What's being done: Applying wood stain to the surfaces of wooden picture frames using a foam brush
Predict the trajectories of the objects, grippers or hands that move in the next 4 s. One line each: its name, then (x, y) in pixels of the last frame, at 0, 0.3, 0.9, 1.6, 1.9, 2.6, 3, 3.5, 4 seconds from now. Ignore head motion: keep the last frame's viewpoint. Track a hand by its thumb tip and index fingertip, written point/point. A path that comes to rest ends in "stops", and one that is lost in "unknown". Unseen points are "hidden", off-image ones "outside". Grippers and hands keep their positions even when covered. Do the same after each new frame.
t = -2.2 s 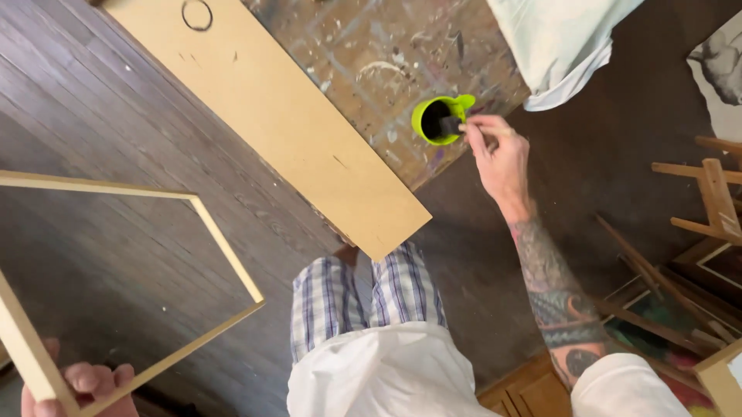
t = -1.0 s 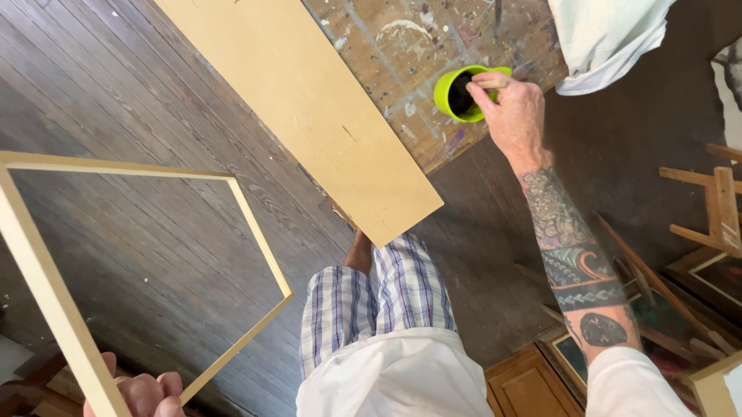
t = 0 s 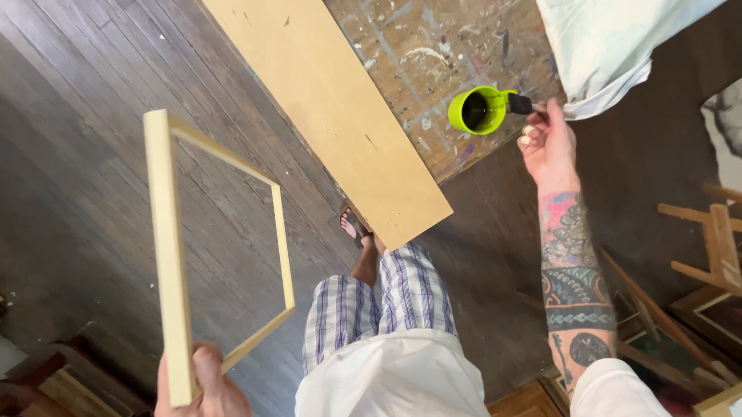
large rectangular wooden picture frame: (220, 243) (242, 249) (212, 360) (211, 393) (211, 399) (211, 412) outside outside outside
black foam brush with wooden handle: (537, 108) (514, 127) outside outside outside outside (226, 351) (205, 184) hidden
left hand: (200, 345)/(215, 355) (256, 340)/(240, 331) outside outside outside outside outside outside outside
right hand: (551, 99)/(540, 110) (523, 113)/(511, 125) outside outside outside outside/(245, 391) (159, 385)/(220, 308) (119, 147)/(213, 144) unknown

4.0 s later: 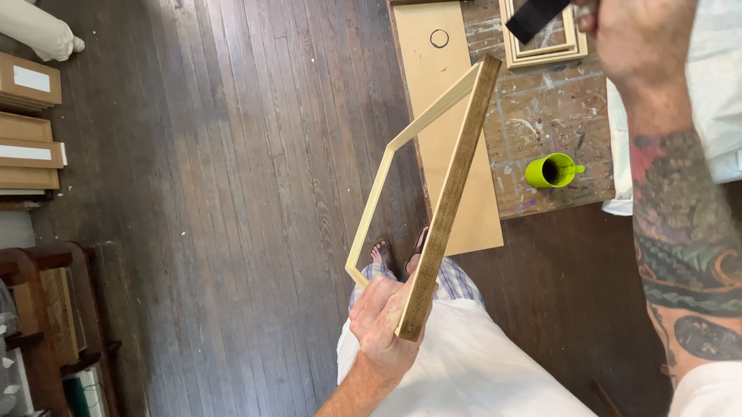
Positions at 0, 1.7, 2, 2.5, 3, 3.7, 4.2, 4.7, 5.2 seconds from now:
large rectangular wooden picture frame: (427, 195) (415, 194) (387, 121) (374, 136) (369, 142) (461, 130) (461, 151) (434, 166) (444, 164)
black foam brush with wooden handle: hidden hidden (507, 137) (417, 183) (406, 114) (498, 89) (606, 159) (566, 169) (575, 165)
left hand: (426, 271)/(420, 275) (418, 271)/(409, 264) (398, 166)/(395, 164) (388, 134)/(361, 81) (397, 289)/(382, 239) (473, 267)/(469, 220) (497, 274)/(477, 221) (483, 280)/(459, 234) (485, 275)/(470, 231)

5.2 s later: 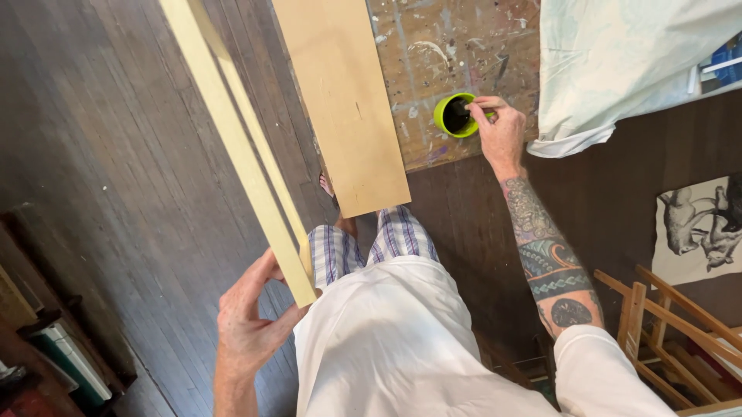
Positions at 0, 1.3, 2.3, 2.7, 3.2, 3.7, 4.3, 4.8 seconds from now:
large rectangular wooden picture frame: (243, 156) (228, 180) (204, 197) (202, 192) (193, 191) (182, 201) (182, 215) (186, 232)
black foam brush with wooden handle: (475, 108) (278, 275) (259, 329) (268, 332) (246, 298) (140, 150) outside (128, 101)
left hand: (308, 291)/(281, 246) (308, 319)/(273, 274) (299, 335)/(250, 293) (293, 331)/(248, 287) (287, 334)/(243, 291) (289, 354)/(229, 325) (288, 398)/(232, 383) outside
right hand: (472, 104)/(471, 108) (253, 294)/(278, 281) (234, 353)/(264, 329) (235, 359)/(262, 334) (220, 323)/(246, 306) (102, 181)/(152, 162) outside unknown

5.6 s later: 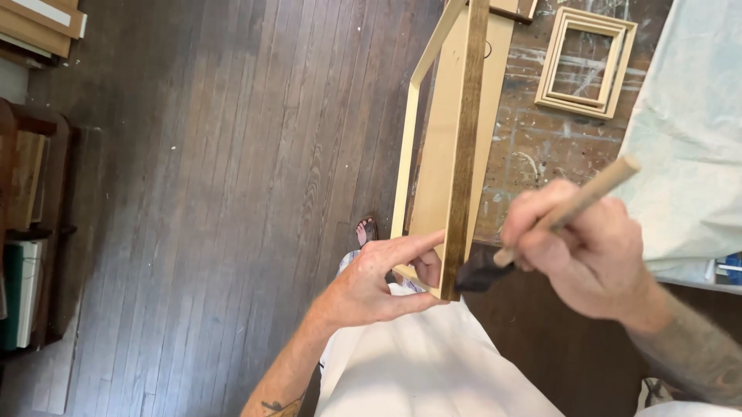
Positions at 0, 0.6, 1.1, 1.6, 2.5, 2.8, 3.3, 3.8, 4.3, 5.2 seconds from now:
large rectangular wooden picture frame: (441, 145) (448, 150) (456, 161) (447, 146) (418, 136) (417, 154) (428, 143) (436, 132) (416, 161) (411, 167)
black foam brush with wooden handle: (547, 226) (534, 147) hidden hidden (468, 128) (464, 117) (485, 100) (599, 216) (564, 219) (548, 218)
left hand: (444, 301)/(447, 229) (442, 306)/(454, 244) (440, 336)/(453, 282) (430, 327)/(438, 263) (420, 153)/(411, 115) (411, 213)/(408, 183) (418, 272)/(420, 214) (415, 262)/(416, 198) (397, 284)/(387, 217) (393, 290)/(383, 220)
right hand: (534, 238)/(510, 232) (519, 148)/(504, 154) unknown

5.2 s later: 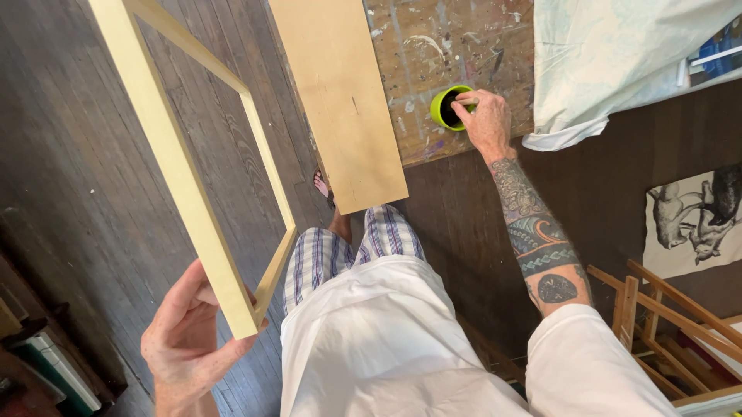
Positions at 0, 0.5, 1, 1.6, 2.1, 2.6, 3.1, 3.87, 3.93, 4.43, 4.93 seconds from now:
large rectangular wooden picture frame: (206, 171) (215, 163) (211, 161) (198, 153) (203, 149) (174, 169) (167, 175) (162, 175) (164, 171) (168, 204) (158, 221)
black foam brush with wooden handle: (466, 104) (474, 104) (469, 106) (478, 104) (434, 74) (249, 253) (241, 270) (138, 44) (126, 23) outside outside
left hand: (257, 329)/(198, 261) (265, 324)/(200, 255) (269, 314)/(216, 247) (269, 310)/(220, 242) (275, 287)/(229, 219) (275, 303)/(222, 233) (271, 308)/(212, 236) (267, 330)/(212, 263) (268, 333)/(217, 264) (267, 370)/(204, 328) (257, 378)/(188, 338)
right hand: (454, 105)/(457, 104) (465, 104)/(468, 104) (466, 108)/(466, 106) (475, 100)/(473, 101) (414, 81)/(400, 94) (216, 283)/(243, 277) (213, 301)/(234, 289) (102, 104)/(155, 94) (85, 61)/(139, 57) outside outside

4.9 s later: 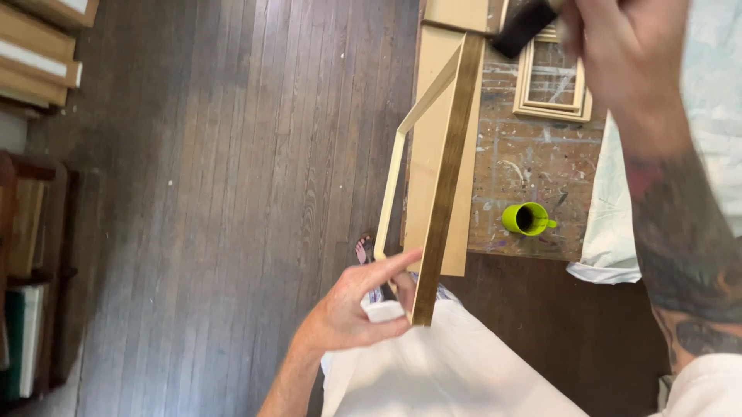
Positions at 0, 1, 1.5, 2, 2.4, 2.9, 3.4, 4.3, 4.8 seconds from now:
large rectangular wooden picture frame: (427, 180) (420, 156) (423, 167) (412, 161) (396, 107) (386, 126) (381, 144) (384, 144) (381, 150)
black foam brush with wooden handle: (539, 17) (478, 236) (494, 55) (492, 130) (491, 174) (433, 104) (433, 92) (552, 220) (538, 223)
left hand: (412, 315)/(420, 250) (424, 286)/(429, 214) (416, 306)/(427, 235) (404, 301)/(410, 226) (421, 199)/(400, 114) (376, 185)/(371, 150) (378, 189)/(374, 173) (366, 185)/(365, 152) (366, 202)/(360, 169)
right hand: outside/(563, 9) (450, 251)/(450, 250) (479, 41)/(479, 52) outside (459, 190)/(470, 174) (388, 130)/(417, 110) (396, 84)/(423, 84) (548, 216)/(545, 220) (532, 216)/(532, 219)

